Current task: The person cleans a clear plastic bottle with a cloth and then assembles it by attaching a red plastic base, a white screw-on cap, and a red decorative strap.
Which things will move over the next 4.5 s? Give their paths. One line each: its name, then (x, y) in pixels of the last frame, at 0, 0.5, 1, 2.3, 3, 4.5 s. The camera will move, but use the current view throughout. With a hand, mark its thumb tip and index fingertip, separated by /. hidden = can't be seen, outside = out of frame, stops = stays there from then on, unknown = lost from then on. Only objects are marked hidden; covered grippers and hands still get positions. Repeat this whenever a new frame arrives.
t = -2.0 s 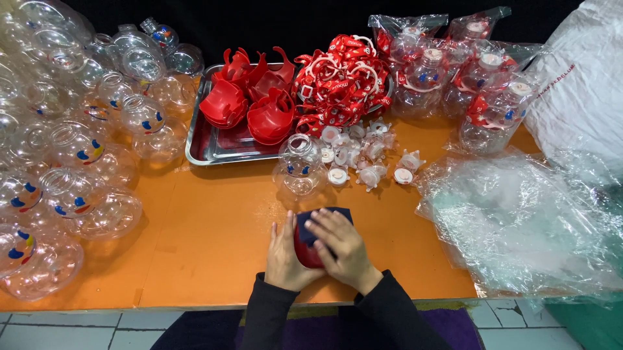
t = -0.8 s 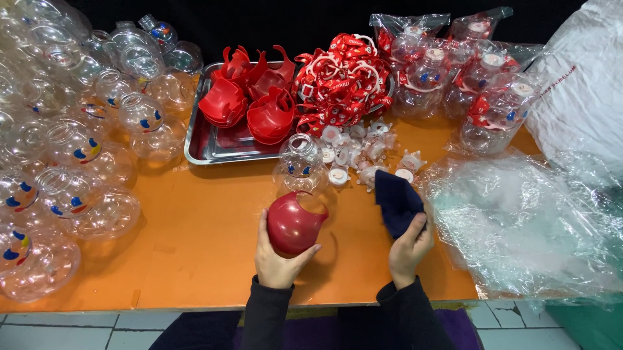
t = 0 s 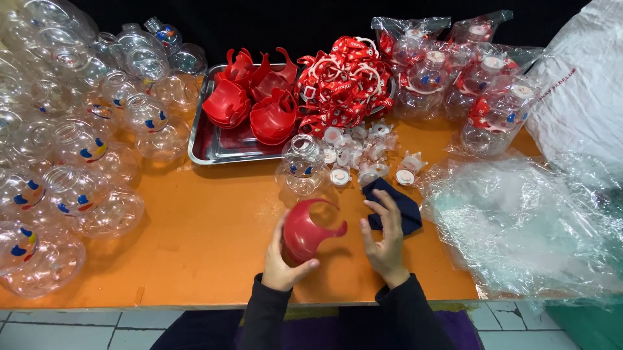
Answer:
red plastic base: (310, 229) (315, 238) (335, 204) (322, 192) (321, 193) (314, 194)
clear snowman-shaped bottle: (302, 170) (302, 170) (302, 170) (323, 232) (325, 230) (318, 223)
left hand: (318, 260)/(289, 210) (310, 264)/(310, 220) (306, 232)/(275, 179) (335, 266)/(307, 194) (337, 265)/(314, 196) (335, 244)/(303, 209)
right hand: (363, 220)/(365, 203) (332, 217)/(304, 208) (374, 192)/(343, 183) (337, 199)/(342, 171) (334, 201)/(333, 178) (326, 195)/(320, 175)

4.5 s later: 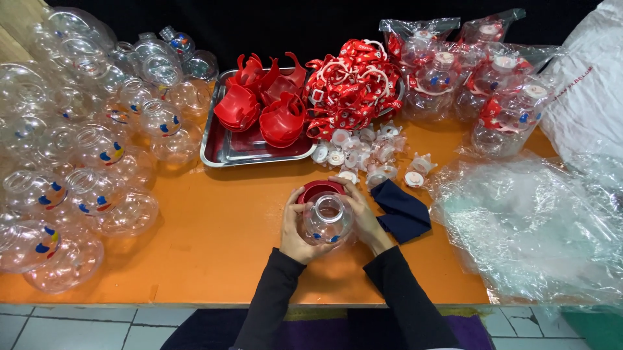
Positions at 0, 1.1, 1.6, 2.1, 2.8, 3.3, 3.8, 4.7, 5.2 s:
red plastic base: (322, 194) (326, 192) (324, 192) (325, 195) (324, 195) (320, 207) (318, 209) stops
clear snowman-shaped bottle: (326, 223) (325, 215) (325, 217) (325, 220) (324, 214) (320, 213) stops
white crown-shaped screw cap: (378, 177) (378, 177) (378, 177) (378, 177) (378, 177) (378, 177) (378, 177) (378, 178) (365, 164)
left hand: (343, 244)/(312, 209) (340, 238)/(307, 206) (340, 243)/(301, 184) (340, 244)/(308, 193) (339, 239)/(305, 195) (335, 235)/(298, 194) stops
right hand: (335, 195)/(328, 175) (340, 198)/(330, 175) (345, 192)/(331, 177) (343, 195)/(330, 180) (344, 192)/(331, 178) (337, 198)/(322, 185) (359, 191)/(337, 189) (375, 184)/(378, 171) (377, 162)/(374, 152)

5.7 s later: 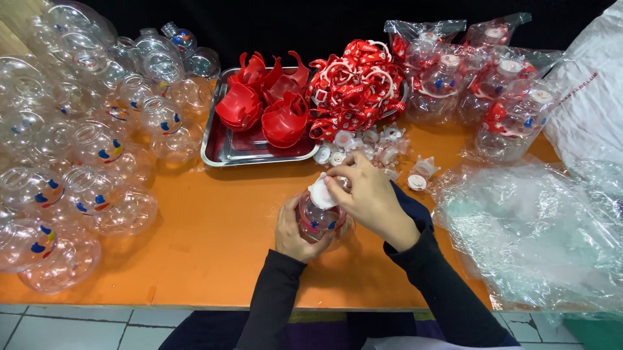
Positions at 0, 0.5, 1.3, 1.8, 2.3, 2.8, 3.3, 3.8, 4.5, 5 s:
left hand: (338, 232)/(304, 195) (335, 232)/(302, 189) (341, 210)/(325, 189) (340, 208)/(321, 183) (344, 211)/(321, 183) (344, 209)/(323, 185) (325, 200)/(320, 183) (340, 210)/(322, 183) stops
right hand: (329, 176)/(329, 176) (323, 205)/(309, 183) (324, 203)/(304, 182) (312, 204)/(325, 183) (301, 216)/(334, 180) (326, 206)/(318, 182) (319, 203)/(323, 185) (314, 208)/(315, 164) (329, 205)/(315, 175) (323, 208)/(327, 176)

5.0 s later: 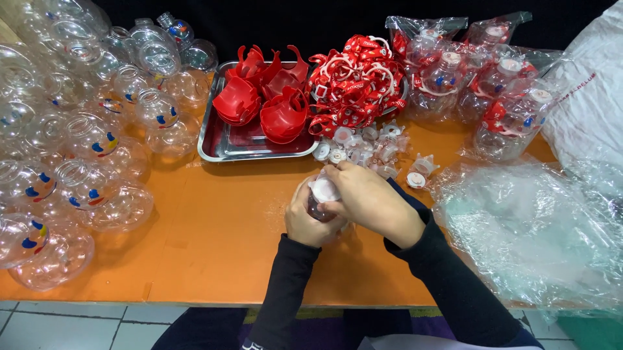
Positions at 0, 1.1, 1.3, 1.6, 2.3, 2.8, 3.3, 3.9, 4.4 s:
red plastic base: (319, 207) hidden hidden (319, 210) (321, 209) hidden hidden hidden (301, 180)
clear snowman-shaped bottle: (322, 207) (317, 204) (316, 203) (321, 209) (323, 208) (321, 207) (318, 208) (319, 207) (299, 181)
white crown-shaped screw cap: (325, 188) (318, 190) (317, 190) (323, 190) (326, 189) (325, 188) (324, 188) (324, 186) (298, 164)
left hand: (344, 210)/(322, 178) (314, 193)/(316, 178) (328, 195)/(319, 176) (344, 207)/(321, 179) (346, 204)/(322, 179) (344, 202)/(320, 180) (345, 199)/(320, 179) (340, 207)/(311, 174) (322, 188)/(281, 154)
right hand: (323, 206)/(328, 174) (308, 192)/(327, 165) (305, 213)/(312, 164) (323, 205)/(319, 177) (325, 203)/(319, 173) (314, 203)/(321, 162) (309, 188)/(334, 167) (305, 197)/(331, 152) (374, 106)/(382, 94)

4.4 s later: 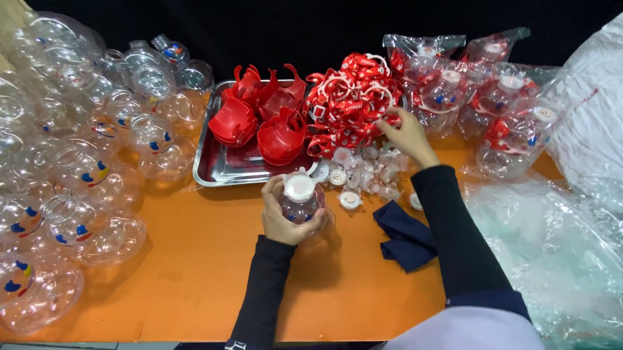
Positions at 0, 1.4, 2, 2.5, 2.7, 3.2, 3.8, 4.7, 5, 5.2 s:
red plastic base: (303, 203) (304, 206) (304, 207) (304, 207) (302, 206) (299, 208) (308, 210) (313, 211) stops
clear snowman-shaped bottle: (301, 204) (303, 208) (304, 209) (302, 210) (300, 209) (298, 211) (305, 214) (310, 215) stops
red strap with white ring: (382, 119) (376, 48) (365, 47) (364, 83) (364, 83) hidden hidden hidden hidden hidden
red strap with white ring: hidden (352, 164) (339, 177) (339, 177) (335, 179) (337, 181) (450, 196) (379, 240) (360, 242) (351, 244)
left hand: (325, 211)/(281, 176) (327, 212)/(289, 191) (327, 214)/(290, 193) (329, 213)/(290, 191) (328, 212)/(288, 191) (326, 213)/(285, 197) (334, 223)/(289, 195) (369, 280)/(355, 251) (327, 247)/(336, 244) (319, 249)/(320, 246)
right hand: (376, 123)/(384, 110) (392, 52)/(385, 43) (376, 57)/(382, 33) (327, 179)/(346, 157) (335, 210)/(339, 159) (347, 194)/(351, 184) (442, 162)/(441, 157) (359, 202)/(360, 187) (351, 211)/(351, 181) (375, 216)/(362, 190)

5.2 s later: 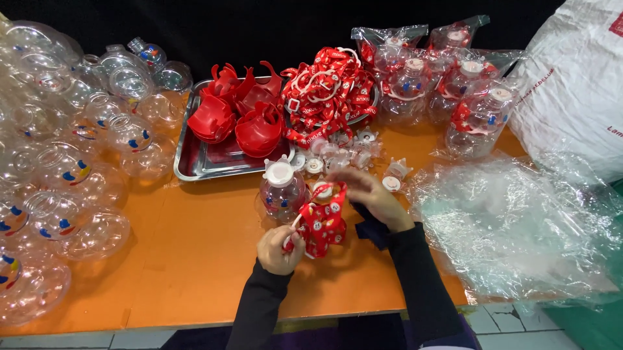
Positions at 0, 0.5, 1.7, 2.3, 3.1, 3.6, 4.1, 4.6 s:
red strap with white ring: (320, 224) (316, 235) (322, 243) (325, 230) (309, 247) (319, 246) stops
left hand: (294, 233)/(294, 229) (293, 233)/(296, 234) (323, 254)/(302, 236) (299, 244)/(298, 234) (294, 250)/(279, 229) (322, 259)/(309, 243) (317, 259)/(304, 237) (300, 264)/(300, 245)
right hand: (343, 197)/(330, 174) (313, 220)/(316, 210) (328, 219)/(329, 215) (362, 199)/(365, 190) (304, 300)/(293, 235) (316, 250)/(311, 240) (329, 248)/(312, 236) (307, 262)/(310, 240)

